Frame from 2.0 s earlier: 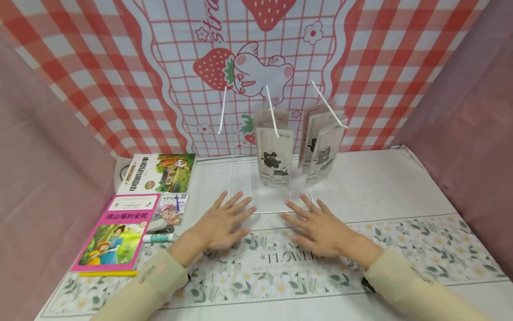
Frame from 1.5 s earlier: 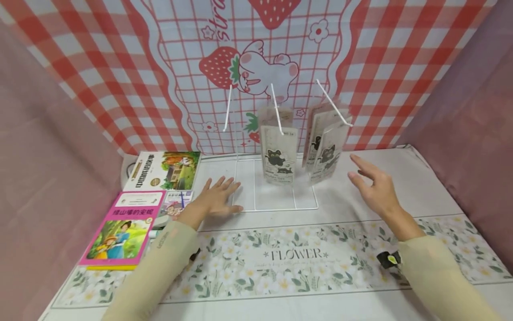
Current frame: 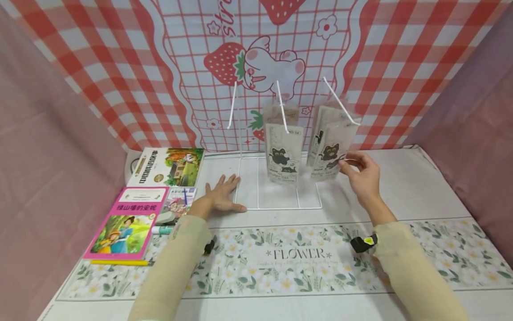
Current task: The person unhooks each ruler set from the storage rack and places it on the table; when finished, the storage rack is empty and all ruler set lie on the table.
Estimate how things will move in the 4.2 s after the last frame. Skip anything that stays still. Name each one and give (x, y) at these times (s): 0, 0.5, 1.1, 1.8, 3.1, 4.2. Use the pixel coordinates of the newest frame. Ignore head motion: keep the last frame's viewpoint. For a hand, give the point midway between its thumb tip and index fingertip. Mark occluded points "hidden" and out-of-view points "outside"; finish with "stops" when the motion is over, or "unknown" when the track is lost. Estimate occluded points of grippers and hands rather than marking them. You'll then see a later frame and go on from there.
black cat ruler set: (332, 151) (333, 150) (333, 152) (337, 159) (407, 168) (409, 175)
right hand: (341, 158) (343, 162) (343, 163) (349, 173) (422, 172) (418, 168)

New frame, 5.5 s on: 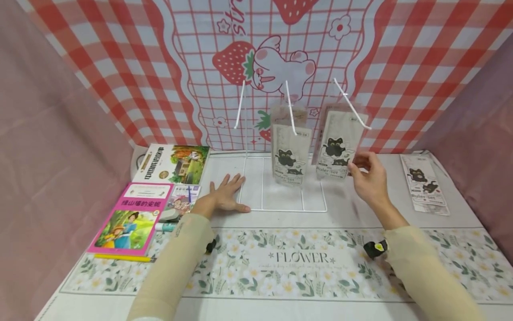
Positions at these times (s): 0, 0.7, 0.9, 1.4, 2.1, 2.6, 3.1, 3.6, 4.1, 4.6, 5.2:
black cat ruler set: (337, 145) (342, 156) (344, 165) (352, 178) (392, 172) (380, 181) (387, 183) (385, 184) (375, 179) stops
pink ruler set: (325, 120) (325, 120) (325, 120) (325, 120) (325, 120) (325, 120) (325, 120) (325, 120) (325, 120) (322, 136) (325, 139)
right hand: (350, 160) (356, 170) (358, 178) (367, 192) (401, 187) (395, 177) (406, 181) (409, 180) (354, 151) (338, 142) (339, 150)

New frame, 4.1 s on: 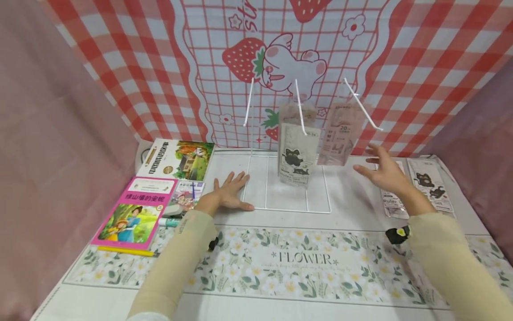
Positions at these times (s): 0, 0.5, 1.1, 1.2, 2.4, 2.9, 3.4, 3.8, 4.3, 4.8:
pink ruler set: (341, 133) (338, 136) (340, 139) (341, 141) (358, 172) (367, 176) (369, 181) (363, 182) (358, 184) (358, 184)
right hand: (361, 153) (345, 144) (347, 151) (348, 153) (364, 189) (372, 193) (379, 189) (374, 177) (371, 180) (374, 177)

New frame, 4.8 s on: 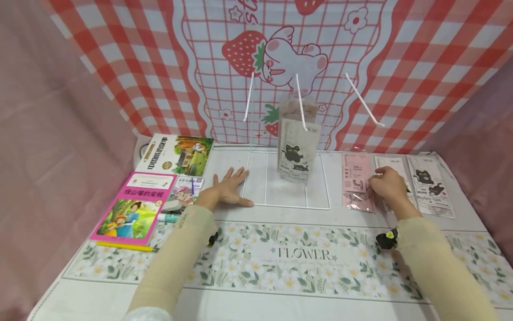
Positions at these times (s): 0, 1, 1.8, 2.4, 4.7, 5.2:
black cat ruler set: (298, 151) (298, 152) (298, 158) (299, 169) (448, 261) (448, 261)
right hand: (374, 174) (316, 134) (318, 132) (321, 144) unknown

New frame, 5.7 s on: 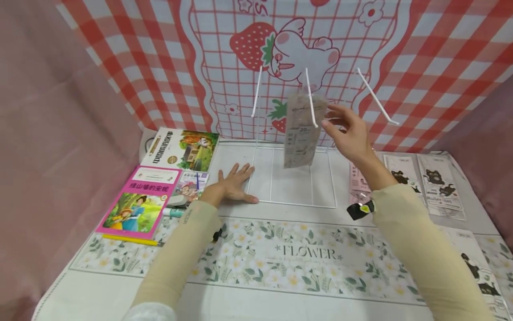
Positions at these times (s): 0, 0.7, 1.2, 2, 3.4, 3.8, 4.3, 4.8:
pale pink ruler set: (303, 132) (306, 137) (304, 157) (321, 183) (411, 264) (413, 279) stops
right hand: (325, 115) (324, 108) (324, 121) (338, 143) (413, 214) (414, 203) (353, 152) (320, 109)

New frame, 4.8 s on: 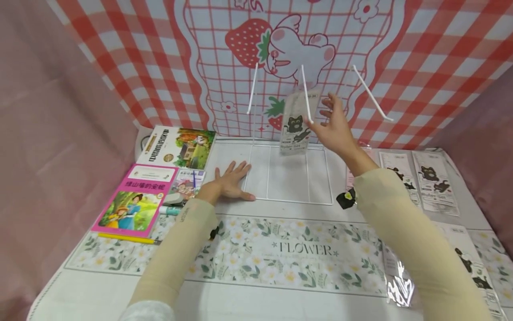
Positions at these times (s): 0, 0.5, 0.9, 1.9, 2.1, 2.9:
black cat ruler set: (299, 123) (298, 124) (297, 130) (294, 170) (300, 173) (364, 226)
right hand: (316, 107) (314, 98) (314, 100) (318, 136) (325, 141) (373, 184)

